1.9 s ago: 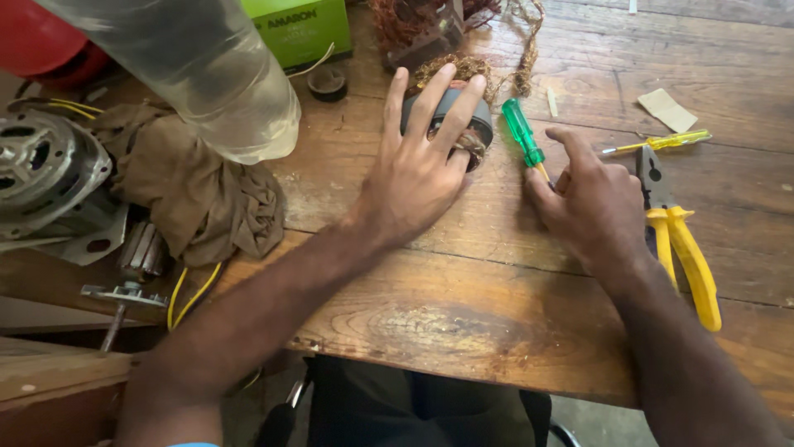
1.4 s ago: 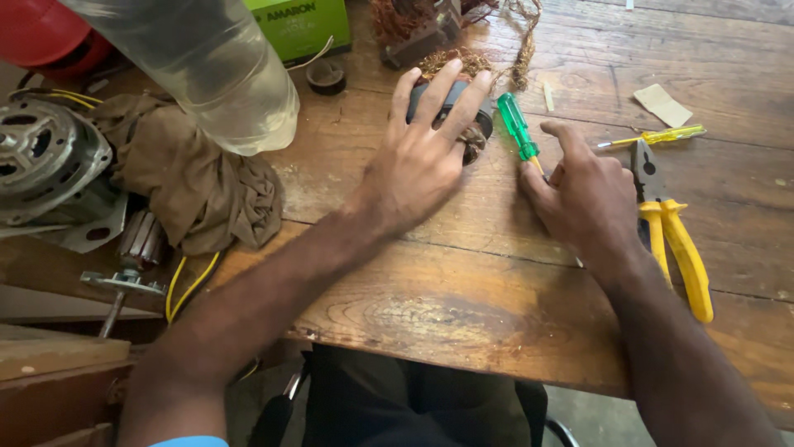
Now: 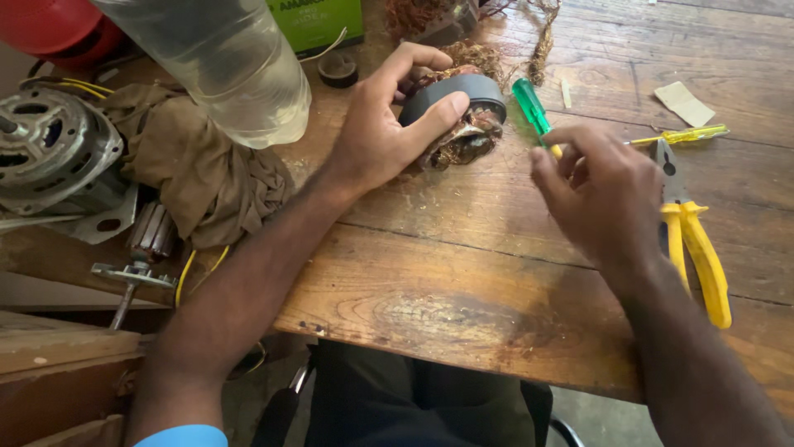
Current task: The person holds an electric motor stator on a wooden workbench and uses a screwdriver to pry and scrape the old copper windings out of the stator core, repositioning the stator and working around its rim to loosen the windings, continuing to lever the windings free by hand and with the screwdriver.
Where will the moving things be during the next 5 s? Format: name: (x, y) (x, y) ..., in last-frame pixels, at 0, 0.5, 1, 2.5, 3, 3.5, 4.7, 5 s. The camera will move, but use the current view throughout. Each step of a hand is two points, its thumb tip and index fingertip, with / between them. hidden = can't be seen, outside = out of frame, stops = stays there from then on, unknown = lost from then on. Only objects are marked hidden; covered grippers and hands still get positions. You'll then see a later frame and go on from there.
grey motor stator with copper windings: (455, 109) (448, 116) (452, 124) (449, 123) (449, 131) (450, 133) (477, 154) (471, 150)
left hand: (460, 103)/(449, 64) (463, 123)/(433, 79) (462, 135)/(458, 109) (437, 119)/(436, 119) (439, 141)/(442, 121) (450, 150)/(451, 119) (480, 195)/(469, 143) (473, 188)/(472, 126)
right hand: (536, 152)/(547, 140) (473, 196)/(481, 144) (462, 179)/(465, 134) (457, 218)/(453, 165) (556, 141)/(566, 137) (469, 207)/(483, 158) (479, 205)/(483, 228) (478, 200)/(480, 212)

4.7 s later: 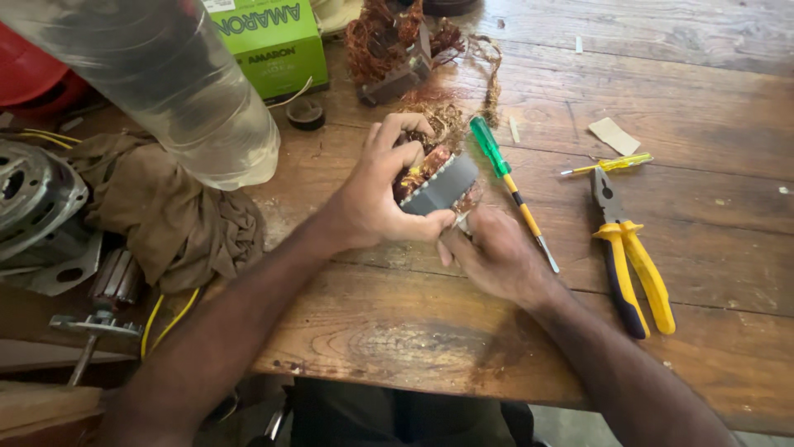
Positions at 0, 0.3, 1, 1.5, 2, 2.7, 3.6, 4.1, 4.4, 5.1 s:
grey motor stator with copper windings: (438, 186) (432, 183) (433, 185) (433, 184) (425, 174) (429, 175) (431, 183) (431, 173) (438, 165) (428, 163)
left hand: (442, 224)/(429, 177) (435, 218)/(431, 161) (442, 219)/(434, 168) (447, 213)/(436, 170) (438, 189)/(424, 156) (447, 188)/(419, 116) (460, 196)/(453, 147) (453, 209)/(448, 181) (442, 201)/(458, 184) (445, 206)/(429, 171)
right hand: (443, 233)/(449, 254) (442, 228)/(445, 239) (448, 224)/(453, 251) (447, 224)/(458, 248) (443, 211)/(441, 207) (450, 211)/(449, 202) (443, 211)/(447, 204) (449, 207)/(450, 198) (450, 211)/(449, 195) (460, 196)/(467, 147)

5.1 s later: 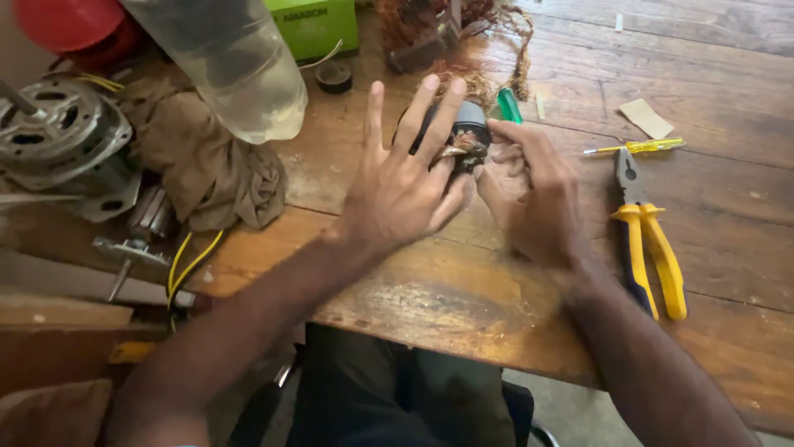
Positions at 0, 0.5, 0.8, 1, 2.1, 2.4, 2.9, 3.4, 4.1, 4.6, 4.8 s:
green-handled screwdriver: (512, 114) (512, 114) (512, 114) (512, 114) (594, 144) (554, 189) (548, 181) (560, 181) (538, 203) (515, 209) (516, 210)
left hand: (467, 179)/(454, 143) (454, 183)/(444, 170) (449, 181)/(440, 169) (451, 180)/(443, 169) (456, 181)/(438, 174) (454, 181)/(436, 174) (458, 180)/(437, 175) (455, 181)/(436, 173) (464, 185)/(445, 170) (456, 190)/(442, 166) (454, 192)/(439, 168)
right hand: (483, 170)/(494, 119) (475, 175)/(487, 127) (477, 175)/(490, 127) (490, 177)/(495, 133) (543, 154)/(553, 146) (500, 178)/(535, 173) (504, 174)/(529, 170) (522, 165)/(509, 162) (501, 178)/(486, 169) (488, 176)/(478, 161) (483, 175)/(474, 161)

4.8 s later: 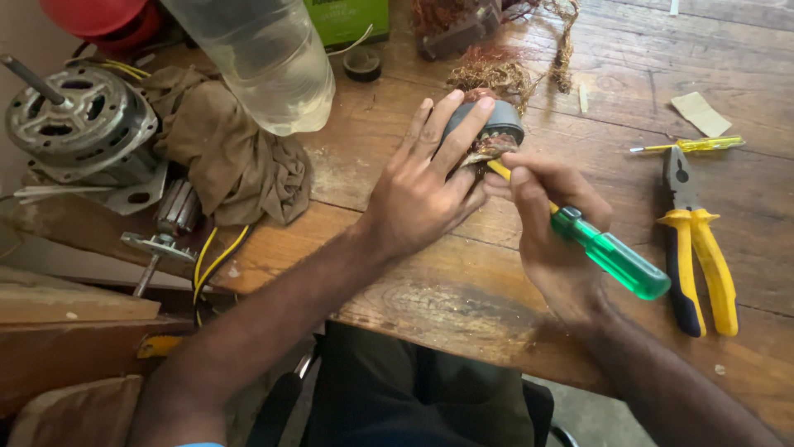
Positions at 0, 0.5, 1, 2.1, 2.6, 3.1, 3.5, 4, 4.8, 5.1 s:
green-handled screwdriver: (555, 211) (551, 213) (561, 202) (570, 222) (563, 220) (541, 215) (561, 208) (580, 200) (582, 212) (580, 211)
left hand: (485, 188)/(471, 163) (495, 185)/(474, 165) (490, 188)/(467, 167) (497, 197)/(487, 153) (488, 189)/(494, 140) (499, 195)/(492, 137) (487, 191)/(484, 148) (488, 190)/(490, 149) (500, 202)/(501, 154) (507, 185)/(492, 146)
right hand: (519, 171)/(509, 156) (516, 181)/(524, 179) (526, 163)/(505, 170) (541, 180)/(553, 198) (532, 182)/(542, 190) (509, 188)/(519, 170) (529, 184)/(523, 164) (534, 176)/(528, 165) (552, 165)/(557, 177) (549, 164)/(557, 179)

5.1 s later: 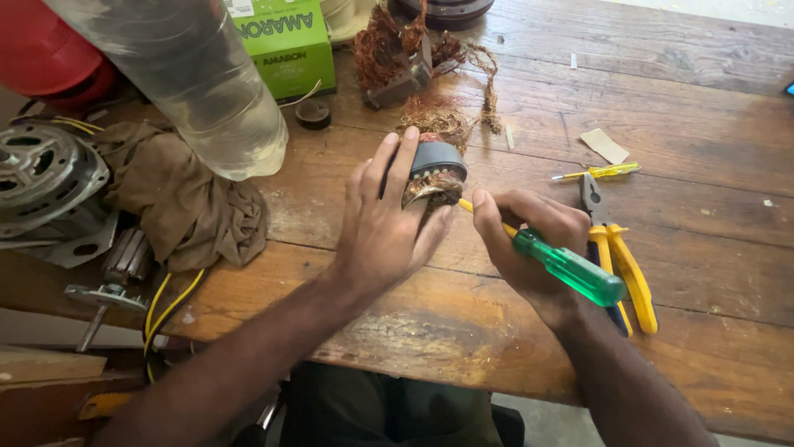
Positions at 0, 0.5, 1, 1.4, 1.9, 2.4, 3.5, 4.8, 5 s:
green-handled screwdriver: (512, 233) (511, 232) (508, 235) (508, 232) (499, 225) (494, 220) (484, 232) (499, 240) (499, 240)
left hand: (451, 215)/(435, 181) (438, 213)/(421, 197) (435, 207)/(419, 200) (434, 211)/(418, 199) (432, 212)/(415, 201) (425, 207)/(409, 194) (427, 204)/(417, 178) (439, 222)/(429, 202) (439, 224)/(427, 205)
right hand: (482, 194)/(491, 207) (479, 193)/(486, 205) (476, 195)/(487, 212) (473, 195)/(482, 207) (461, 201)/(457, 195) (462, 198)/(445, 205) (453, 202)/(440, 213) (470, 202)/(463, 218) (471, 202)/(462, 217)

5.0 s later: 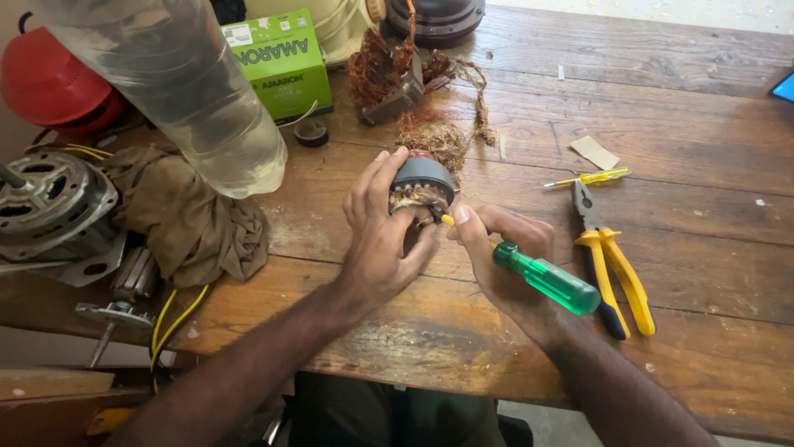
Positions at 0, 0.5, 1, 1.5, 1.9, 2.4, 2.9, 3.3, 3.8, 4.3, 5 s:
grey motor stator with copper windings: (419, 187) (422, 189) (413, 190) (416, 177) (421, 179) (418, 190) (423, 204) (424, 204) (426, 202) (442, 208) (423, 200)
green-handled screwdriver: (494, 247) (496, 244) (501, 236) (512, 232) (508, 258) (526, 258) (533, 266) (523, 257) (514, 263) (502, 272) (546, 213)
left hand: (436, 234)/(424, 216) (434, 231)/(424, 215) (436, 228)/(432, 213) (448, 231)/(425, 205) (440, 227)/(436, 197) (439, 235)/(435, 217) (434, 255)/(445, 155) (432, 247)/(447, 166) (437, 245)/(454, 172) (451, 257)/(470, 179) (424, 233)/(448, 166)
right hand: (465, 211)/(458, 226) (465, 213)/(456, 226) (474, 198)/(463, 213) (487, 192)/(475, 209) (478, 216)/(489, 238) (493, 210)/(484, 232) (500, 213)/(490, 243) (481, 208)/(478, 233) (478, 228)/(473, 221) (476, 239)/(469, 228) (505, 193)/(486, 203)

